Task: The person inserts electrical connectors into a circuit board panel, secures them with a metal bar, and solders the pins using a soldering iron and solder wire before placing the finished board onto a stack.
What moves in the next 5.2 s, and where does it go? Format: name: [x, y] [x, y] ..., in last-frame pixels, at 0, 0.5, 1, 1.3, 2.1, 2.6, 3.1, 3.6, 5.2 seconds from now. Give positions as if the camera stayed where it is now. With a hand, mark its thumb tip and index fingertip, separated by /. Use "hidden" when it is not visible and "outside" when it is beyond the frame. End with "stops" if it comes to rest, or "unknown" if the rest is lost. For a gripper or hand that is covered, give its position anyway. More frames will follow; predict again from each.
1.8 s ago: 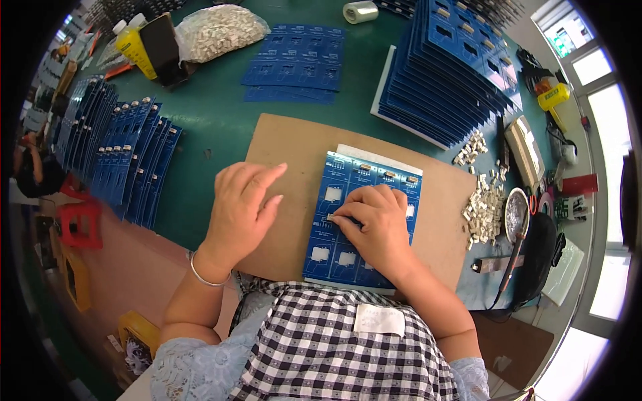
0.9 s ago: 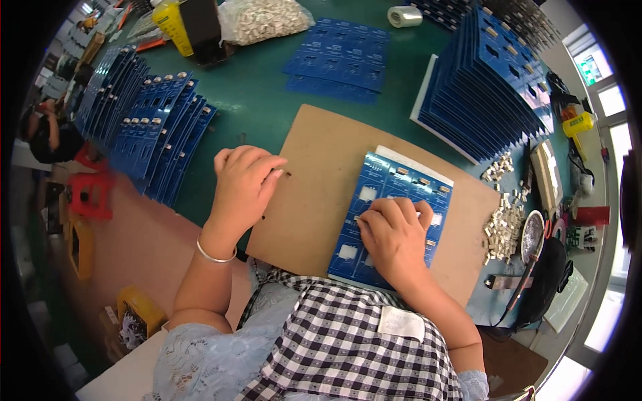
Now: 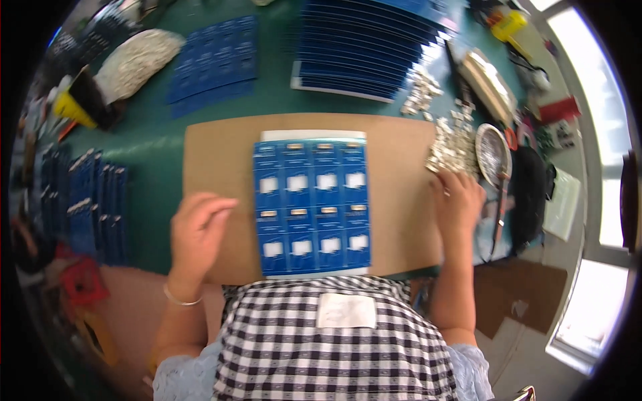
small white connector: hidden hidden [417, 188] [411, 190] [401, 189] [389, 197] [348, 208] [296, 142] [269, 141]
left hand: [222, 211]/[228, 202] [254, 222]/[261, 204] [263, 225]/[287, 200] [261, 224]/[285, 196] [255, 220]/[272, 182] [260, 222]/[283, 187] [260, 224]/[288, 192] [265, 230]/[283, 201] [264, 225]/[280, 200]
right hand: [435, 180]/[438, 175] [434, 188]/[435, 180] [422, 195]/[424, 182] [415, 194]/[416, 184] [405, 197]/[403, 184] [388, 205]/[386, 188] [349, 217]/[345, 196] [306, 142]/[308, 137] [277, 140]/[280, 136]

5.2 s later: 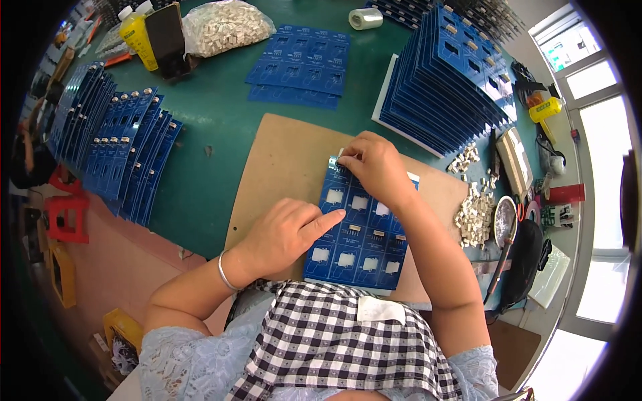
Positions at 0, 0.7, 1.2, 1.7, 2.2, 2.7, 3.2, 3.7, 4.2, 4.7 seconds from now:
small woven basket: hidden hidden [562, 213] [548, 190] [540, 184] [536, 226] [447, 299] [433, 298] [428, 291] [436, 300]
banded bundle of metal pins: hidden hidden hidden hidden hidden [533, 222] [424, 289] [417, 292] [412, 282] [413, 304]
left hand: [312, 231]/[341, 213] [312, 230]/[339, 213] [297, 217]/[325, 203] [261, 213]/[273, 181] [236, 206]/[250, 166] [417, 257]/[446, 217] [428, 260]/[434, 259] [412, 256]/[427, 267] [409, 252]/[417, 266] [419, 258]/[424, 270]
right hand: [345, 158]/[347, 155] [342, 160]/[343, 156] [342, 170]/[345, 163] [553, 200]/[552, 198] [548, 186]/[546, 184] [528, 256]/[533, 243] [436, 325]/[444, 313] [436, 296]/[444, 284] [424, 285]/[428, 273] [432, 300]/[436, 292]

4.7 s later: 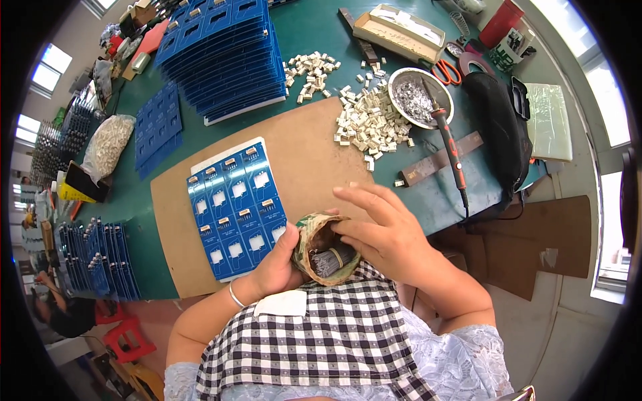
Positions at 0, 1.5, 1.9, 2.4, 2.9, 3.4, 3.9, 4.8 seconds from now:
small woven basket: [327, 249] hidden hidden [327, 256] [299, 220] [357, 122] [478, 20] [465, 12]
banded bundle of metal pins: [331, 261] hidden hidden [338, 264] [311, 227] [359, 131] hidden hidden
tiny metal pin: hidden hidden hidden [351, 243] hidden hidden hidden [366, 179]
right hand: [352, 246]/[345, 235] [341, 250]/[334, 243] [341, 245]/[338, 239] [355, 243]/[363, 238] [354, 233]/[327, 218] [392, 159]/[387, 142] [484, 29]/[483, 25] [374, 180]/[364, 175]

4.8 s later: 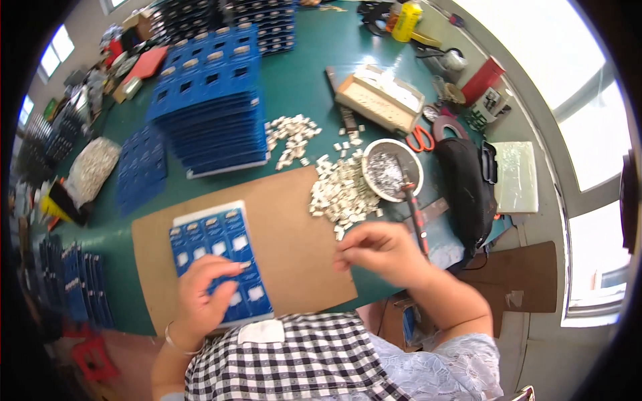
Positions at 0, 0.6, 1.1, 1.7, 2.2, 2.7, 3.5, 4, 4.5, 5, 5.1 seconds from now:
blue circuit board panel: [218, 267] [218, 267] [218, 267] [218, 267] [218, 267] [218, 267] [218, 267] [218, 267] [220, 263] [176, 267] [162, 250]
small white connector: [186, 279] [186, 279] [186, 279] [186, 279] [186, 279] [186, 279] [186, 279] [186, 279] [189, 273] [137, 280] [118, 264]
small white connector: [176, 232] [176, 232] [176, 232] [176, 232] [176, 232] [176, 232] [176, 232] [176, 232] [175, 228] [115, 220] [99, 198]
tiny metal pin: [338, 253] [239, 292] [239, 289] [171, 231] [179, 236] [181, 234] [176, 231] hidden hidden hidden hidden
left hand: [232, 283]/[235, 268] [233, 296]/[233, 291] [230, 291]/[235, 290] [163, 233]/[163, 230] [173, 239]/[174, 235] [176, 240]/[174, 237] [174, 239]/[173, 236] [168, 269]/[163, 260] [199, 298]/[189, 286] [155, 309]/[140, 293] [139, 295]/[125, 278]
right hand: [345, 254]/[336, 249] [245, 291]/[241, 287] [242, 292]/[240, 293] [313, 250]/[307, 246] [320, 260]/[314, 255] [318, 261]/[311, 257] [311, 256]/[306, 251] [299, 264]/[295, 244] [279, 282]/[274, 248] [252, 289]/[249, 238] [245, 274]/[242, 216]

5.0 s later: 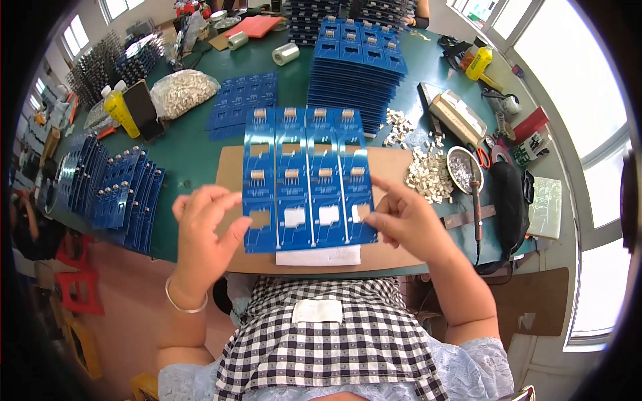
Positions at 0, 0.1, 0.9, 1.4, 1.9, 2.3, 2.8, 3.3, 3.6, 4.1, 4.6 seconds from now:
blue circuit board panel: [308, 176] [314, 150] [319, 208] [311, 209] stops
small white connector: [258, 174] [260, 144] [284, 210] stops
small white connector: [260, 113] [266, 82] [284, 165] stops
thin stack of bare blue circuit panels: [241, 102] [241, 102] [241, 102] [241, 102] [244, 105] [250, 103] [253, 99] [255, 105] [254, 108] [209, 106] [184, 111]
left hand: [247, 220]/[238, 197] [247, 194]/[237, 171] [275, 243]/[271, 225] [221, 140]/[213, 125] [228, 108]/[212, 107] [235, 102]/[225, 113] [228, 98]/[219, 107] [241, 96]/[234, 110] [237, 103]/[233, 114] [193, 131]/[187, 119] [166, 133]/[157, 120]
right hand: [366, 218]/[367, 179] [375, 196]/[376, 155] [361, 243]/[363, 214] [333, 183]/[327, 155] [258, 109]/[272, 106] [266, 108]/[273, 110] [275, 101]/[283, 103] [279, 100]/[288, 96] [277, 100]/[282, 89] [251, 123]/[241, 104] [222, 129]/[220, 94]

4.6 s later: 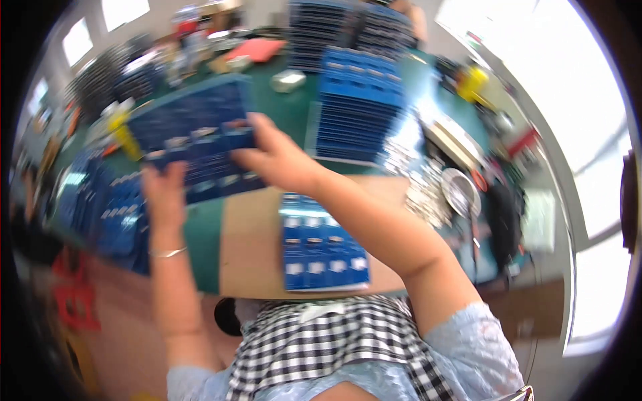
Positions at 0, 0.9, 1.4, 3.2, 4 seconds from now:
thin stack of bare blue circuit panels: [199, 138] [504, 337] [413, 340] [448, 342] [448, 342]
tape-wrapped flat board: [539, 221] hidden hidden [544, 219] [574, 215]
left hand: [177, 158]/[166, 143] [321, 171]/[328, 157] [209, 156]/[216, 148] [229, 242]/[230, 225] [221, 237]/[221, 227]
right hand: [236, 158]/[233, 122] [493, 353]/[498, 355] [423, 354]/[422, 353] [546, 244]/[546, 241] [566, 248]/[568, 248]

